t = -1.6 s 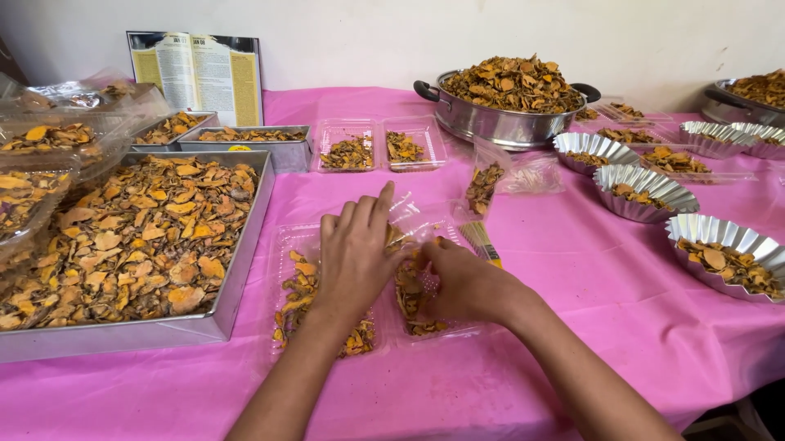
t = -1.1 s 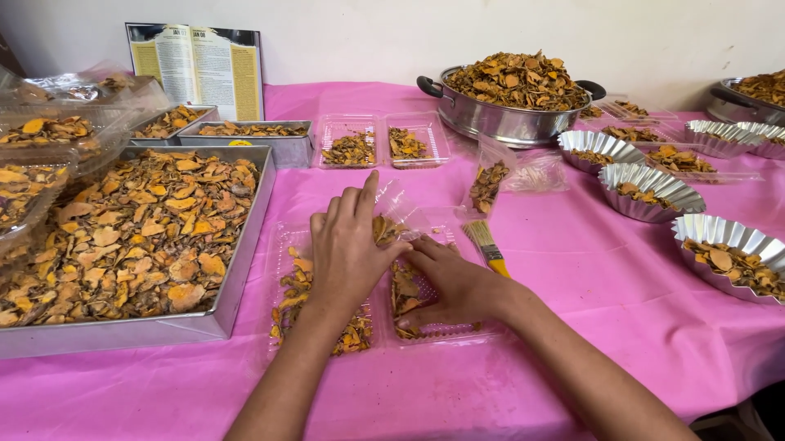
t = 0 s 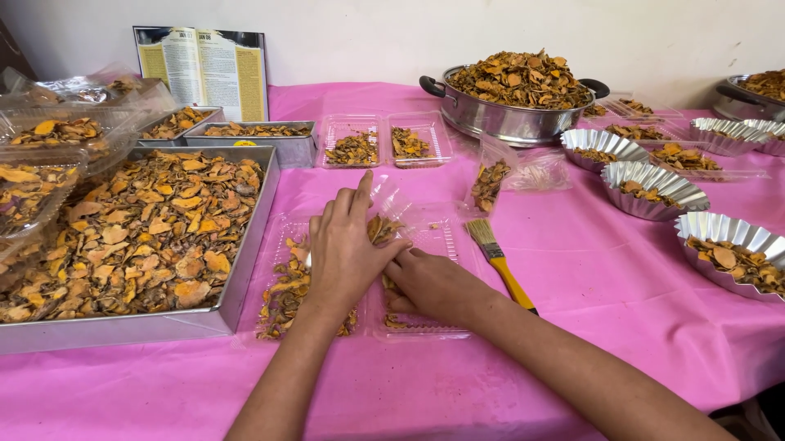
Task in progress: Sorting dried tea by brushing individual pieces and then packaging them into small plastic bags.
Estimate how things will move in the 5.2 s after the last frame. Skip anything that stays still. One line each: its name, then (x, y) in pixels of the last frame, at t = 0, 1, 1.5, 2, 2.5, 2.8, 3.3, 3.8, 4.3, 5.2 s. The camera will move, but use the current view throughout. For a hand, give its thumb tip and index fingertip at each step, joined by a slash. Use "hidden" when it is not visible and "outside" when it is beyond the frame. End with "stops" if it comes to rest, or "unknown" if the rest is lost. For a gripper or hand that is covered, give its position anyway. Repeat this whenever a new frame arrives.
small clear plastic bag of dried tea: (383, 224) (415, 240) (425, 235) (425, 232) (438, 237) (446, 239) (434, 226) (416, 218) (420, 225) (433, 228)
open clear clamshell container: (365, 277) (392, 288) stops
handful of dried tea pieces: (396, 289) (455, 176) (464, 196) (455, 204) (453, 210) (453, 223) (436, 221) hidden hidden hidden
left hand: (407, 250)/(369, 174) (443, 267)/(411, 193) (451, 258)/(417, 188) (449, 253)/(415, 184) (458, 260)/(422, 190) (470, 266)/(434, 193) (446, 258)/(410, 192) (437, 239)/(389, 176) (455, 237)/(405, 168) (473, 270)/(405, 165)
right hand: (392, 298)/(394, 268) (424, 171)/(436, 173) (446, 171)/(445, 197) (436, 184)/(443, 203) (442, 173)/(439, 183) (453, 165)/(447, 172) (437, 181)/(431, 171) (461, 186)/(439, 167) (440, 181)/(420, 207) (470, 216)/(438, 224)

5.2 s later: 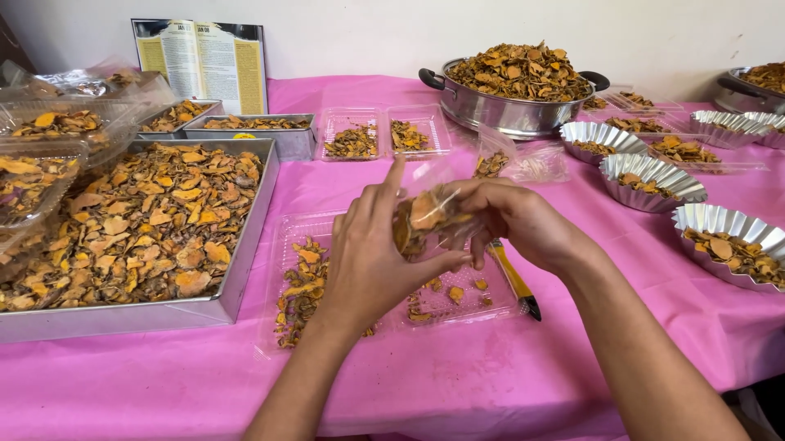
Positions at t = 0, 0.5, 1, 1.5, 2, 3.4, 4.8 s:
small clear plastic bag of dried tea: (429, 218) (442, 232) (420, 221) (440, 234) (440, 228) (404, 232) (396, 234)
left hand: (468, 259)/(402, 156) (437, 271)/(422, 188) (422, 259)/(389, 181) (444, 266)/(414, 188) (441, 258)/(411, 189) (418, 264)/(376, 211) (411, 261)/(361, 215)
right hand: (467, 206)/(435, 215) (470, 234)/(444, 240) (489, 172)/(464, 204) (482, 233)/(466, 221) (481, 203)/(466, 217) (437, 303)/(460, 269) (433, 329)/(421, 309)

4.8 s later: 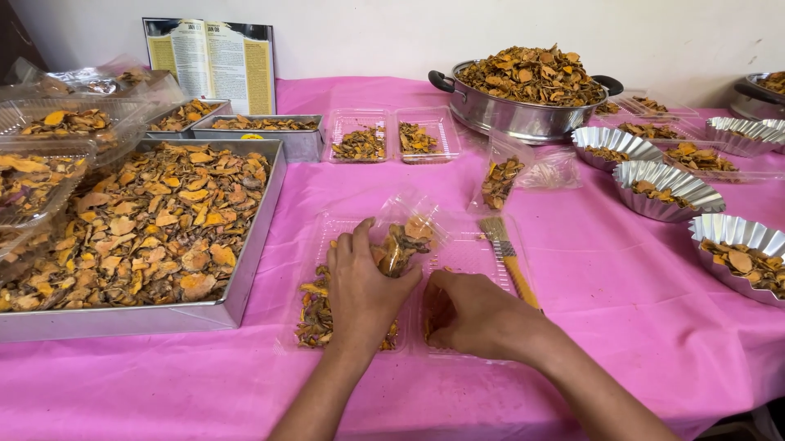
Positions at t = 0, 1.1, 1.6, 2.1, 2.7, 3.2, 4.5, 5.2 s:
small clear plastic bag of dried tea: (405, 240) (401, 240) (403, 238) (421, 241) (411, 237) stops
open clear clamshell container: (411, 287) (394, 283) stops
pinch of dried tea pieces: (437, 309) (428, 299) (426, 303) (460, 191) (463, 196) (447, 191) hidden hidden
left hand: (420, 268)/(369, 220) (416, 269)/(366, 219) (416, 266)/(366, 217) (433, 272)/(390, 212) (438, 262)/(380, 206) (436, 266)/(387, 207) stops
right hand: (442, 339)/(429, 318) (421, 314)/(416, 299) (419, 317)/(413, 303) (461, 209)/(450, 178) (439, 218)/(440, 226) (428, 248)/(432, 255) (452, 186)/(440, 186) (437, 220)/(451, 226)

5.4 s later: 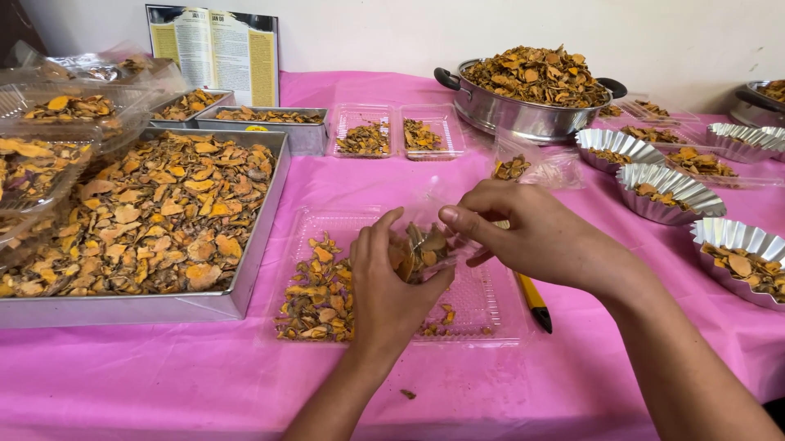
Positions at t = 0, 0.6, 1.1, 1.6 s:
small clear plastic bag of dried tea: (424, 245) (448, 261) (446, 285) (447, 285)
left hand: (449, 269)/(404, 211) (461, 227)/(458, 214) (462, 216)/(463, 216) (473, 231)/(470, 230)
right hand: (441, 218)/(443, 246) (479, 238)/(474, 241) (471, 240)/(477, 247) (484, 240)/(486, 246)

